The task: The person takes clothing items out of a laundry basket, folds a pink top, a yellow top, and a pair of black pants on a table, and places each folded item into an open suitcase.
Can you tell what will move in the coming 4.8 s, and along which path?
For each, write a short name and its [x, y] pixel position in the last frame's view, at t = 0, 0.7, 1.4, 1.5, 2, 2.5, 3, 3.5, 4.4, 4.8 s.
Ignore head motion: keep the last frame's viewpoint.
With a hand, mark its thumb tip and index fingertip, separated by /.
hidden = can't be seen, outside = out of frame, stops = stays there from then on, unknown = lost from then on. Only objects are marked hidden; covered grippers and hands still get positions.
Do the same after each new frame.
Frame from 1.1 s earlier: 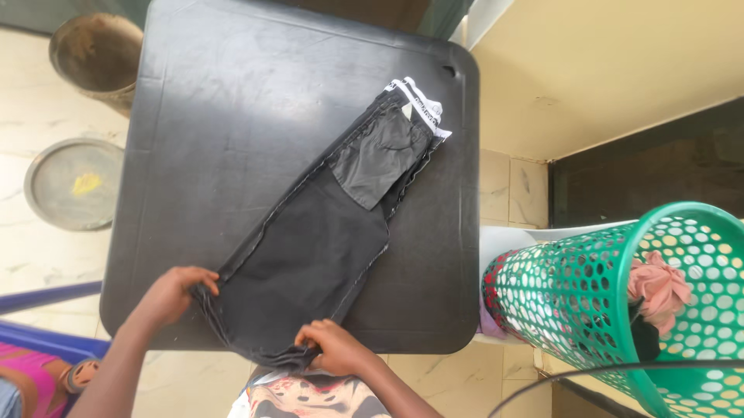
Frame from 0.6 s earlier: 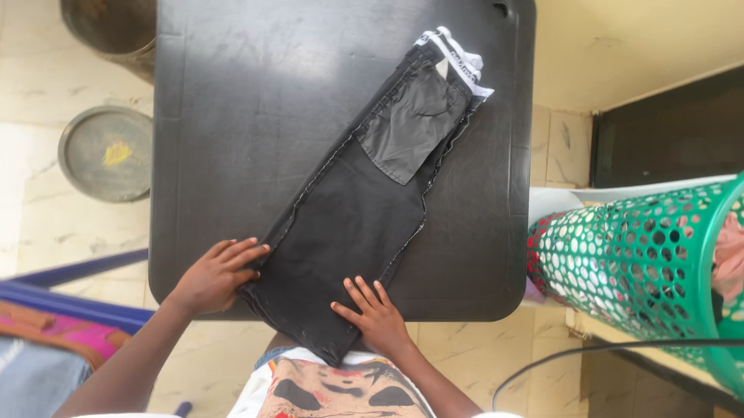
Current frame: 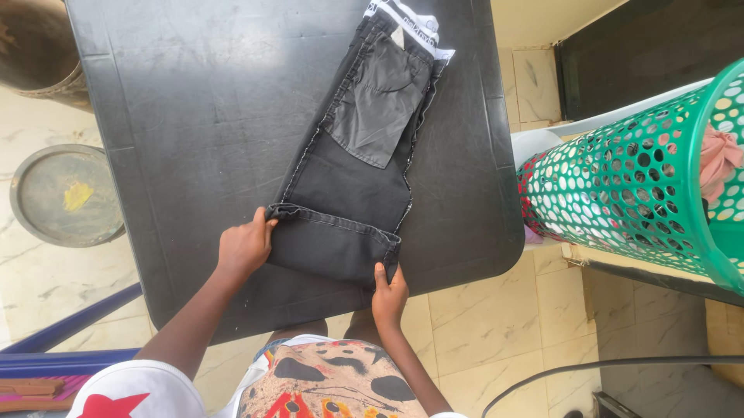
black pants with white waistband: [358, 157] [348, 147] [351, 152] [349, 161] [351, 177] [352, 179] [349, 181] [340, 198] [337, 220] [316, 225]
left hand: [274, 221]/[263, 219] [314, 270]/[325, 225] [272, 255]/[290, 228] [274, 265]/[287, 240] [287, 251]/[289, 237] [283, 232]/[272, 203] [298, 277]/[324, 229] [276, 234]/[281, 223] [281, 227]/[265, 211] [238, 237]/[275, 225]
right hand: [379, 264]/[380, 265] [331, 269]/[341, 233] [376, 275]/[367, 252] [379, 284]/[374, 267] [416, 241]/[403, 238] [394, 257]/[423, 242] [361, 298]/[361, 241] [386, 266]/[384, 251] [313, 275]/[292, 234] [301, 268]/[288, 220]

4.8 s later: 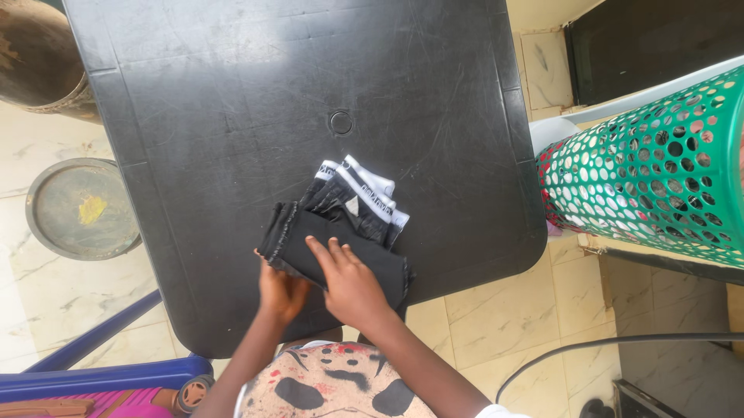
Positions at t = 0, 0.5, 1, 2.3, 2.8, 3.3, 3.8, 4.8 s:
black pants with white waistband: [339, 238] [335, 244] [328, 219] [306, 256] [292, 271] [232, 386] outside outside
left hand: [258, 252]/[295, 237] [253, 241]/[306, 225] [307, 233]/[308, 226] [239, 278]/[253, 259] [271, 340]/[269, 309] outside/[228, 417] outside outside
right hand: [328, 286]/[314, 237] [348, 248]/[327, 224] [311, 221]/[331, 181] [369, 284]/[386, 240] [343, 301]/[330, 258] [268, 326]/[246, 311] outside outside

